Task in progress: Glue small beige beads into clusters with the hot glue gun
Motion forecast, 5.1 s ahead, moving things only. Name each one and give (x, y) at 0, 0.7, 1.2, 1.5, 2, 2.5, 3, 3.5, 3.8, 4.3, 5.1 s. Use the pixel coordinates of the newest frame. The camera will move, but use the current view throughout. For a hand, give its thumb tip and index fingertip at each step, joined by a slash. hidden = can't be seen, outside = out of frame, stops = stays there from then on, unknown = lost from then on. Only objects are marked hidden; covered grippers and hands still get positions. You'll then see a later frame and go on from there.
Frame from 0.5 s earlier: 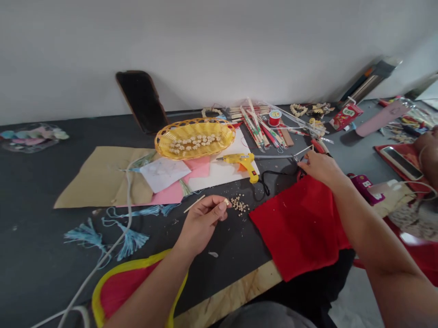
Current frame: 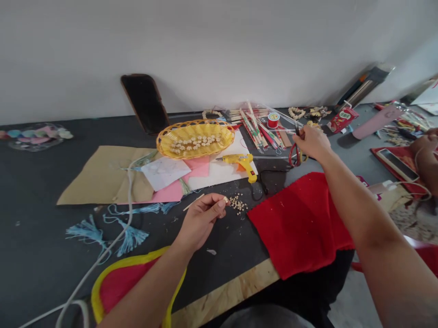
yellow hot glue gun: (241, 162) (241, 162) (241, 163) (245, 157) (272, 160) (269, 163) (259, 177) (256, 185) stops
small beige bead cluster: (225, 200) (225, 200) (226, 199) (228, 202) (225, 199) (224, 198) (218, 192) (220, 194) stops
scissors with red and yellow handles: (297, 151) (282, 140) stops
left hand: (227, 201)/(227, 202) (227, 201)/(227, 202) (228, 199)/(229, 202) (229, 203)/(229, 206) (226, 199)/(226, 202) (225, 198)/(225, 202) (219, 193)/(220, 197) (221, 195)/(222, 199) stops
right hand: (295, 137)/(300, 137) (254, 175)/(256, 173) (254, 178)/(255, 173) (258, 168)/(260, 165) (265, 174)/(267, 168) (266, 173)/(269, 166) (267, 187)/(256, 194) (266, 192)/(258, 200) (265, 193)/(259, 204) (264, 193)/(263, 206) (263, 193)/(262, 206)

